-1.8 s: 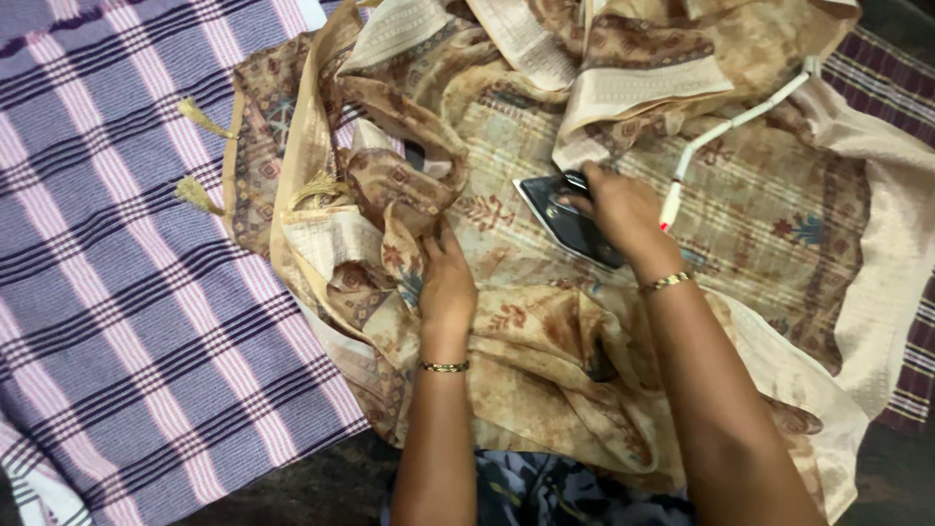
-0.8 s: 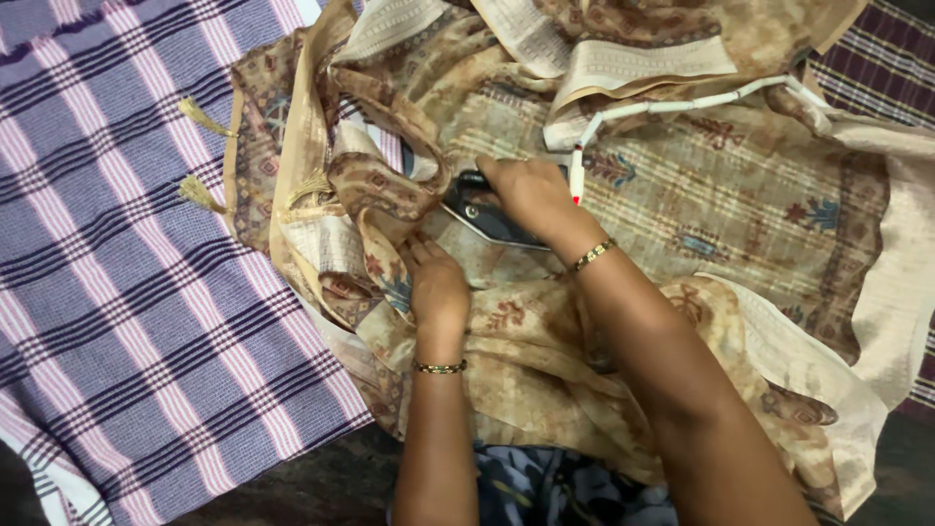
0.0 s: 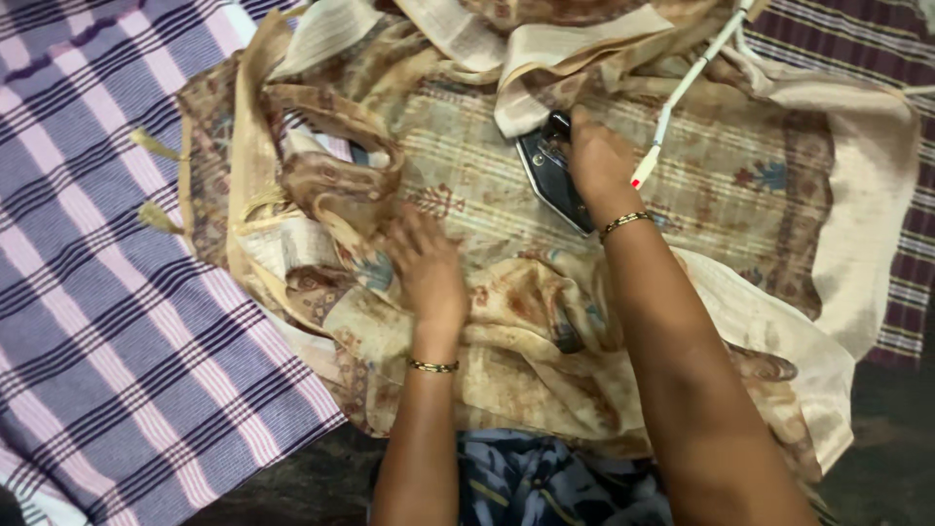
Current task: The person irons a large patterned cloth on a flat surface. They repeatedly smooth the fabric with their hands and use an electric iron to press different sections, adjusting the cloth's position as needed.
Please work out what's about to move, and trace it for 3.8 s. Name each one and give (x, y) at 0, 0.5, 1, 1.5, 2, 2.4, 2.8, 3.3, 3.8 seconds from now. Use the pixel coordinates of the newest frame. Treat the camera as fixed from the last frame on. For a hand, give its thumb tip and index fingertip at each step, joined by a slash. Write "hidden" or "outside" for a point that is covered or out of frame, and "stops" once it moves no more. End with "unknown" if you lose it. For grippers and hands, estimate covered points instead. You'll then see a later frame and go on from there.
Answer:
black electric iron with white cord: (561, 172) (686, 176) (820, 175) (903, 220) outside outside outside stops
beige and brown patterned saree: (519, 226) (559, 207) (592, 205) (629, 187) (648, 191) (648, 191) (643, 198) (611, 205) (609, 218)
left hand: (452, 249)/(429, 216) (600, 285)/(588, 233) (613, 283)/(619, 236) (747, 288)/(734, 235) (786, 291)/(793, 233) (788, 298)/(797, 246) (763, 283)/(770, 266) (806, 306)/(797, 298) (595, 272)/(587, 260)
right hand: (561, 144)/(579, 117) (687, 153)/(715, 143) (827, 147)/(863, 144) (919, 198)/outside outside outside (915, 235)/outside (823, 258)/(827, 247) (734, 207)/(747, 175)

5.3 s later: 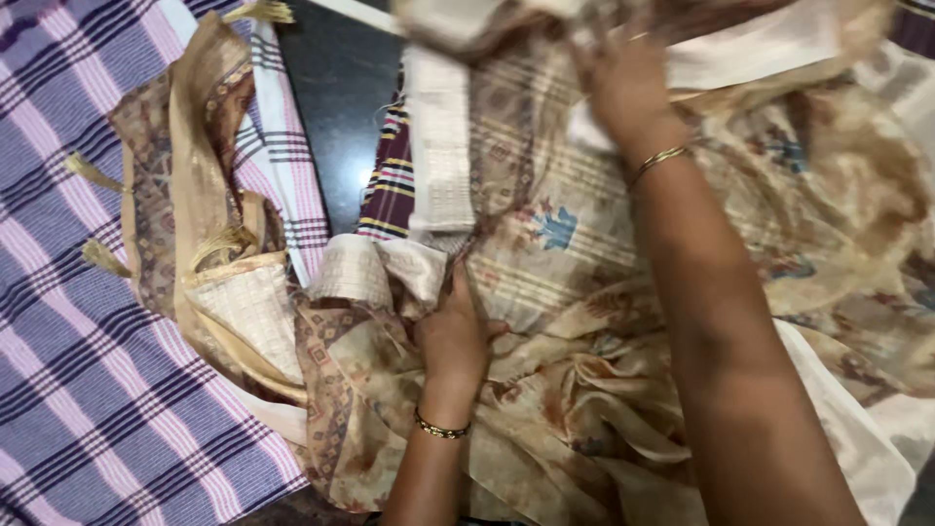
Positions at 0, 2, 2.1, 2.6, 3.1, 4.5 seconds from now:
beige and brown patterned saree: (570, 263) (544, 265) (549, 272) (586, 285) (647, 290) (684, 311)
left hand: (505, 327)/(454, 255) (489, 300)/(424, 238) (491, 305)/(432, 246) (499, 326)/(450, 251) (628, 366)/(654, 320) (734, 470)/(732, 439)

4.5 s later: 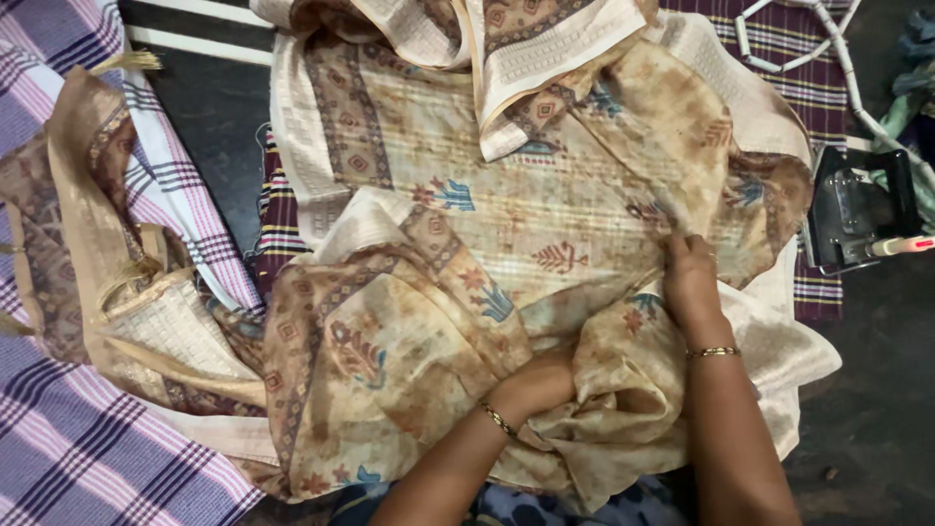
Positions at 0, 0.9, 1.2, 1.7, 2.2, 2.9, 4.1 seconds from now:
left hand: (603, 378)/(602, 354) (396, 298)/(381, 308) (389, 293)/(389, 254) (383, 300)/(366, 323) (426, 297)/(415, 273) (479, 296)/(444, 266) (601, 361)/(598, 308)
right hand: (671, 253)/(662, 239) (494, 321)/(477, 323) (450, 304)/(421, 273) (470, 326)/(446, 325) (580, 181)/(586, 151) (586, 253)/(626, 209) (818, 219)/(836, 200)

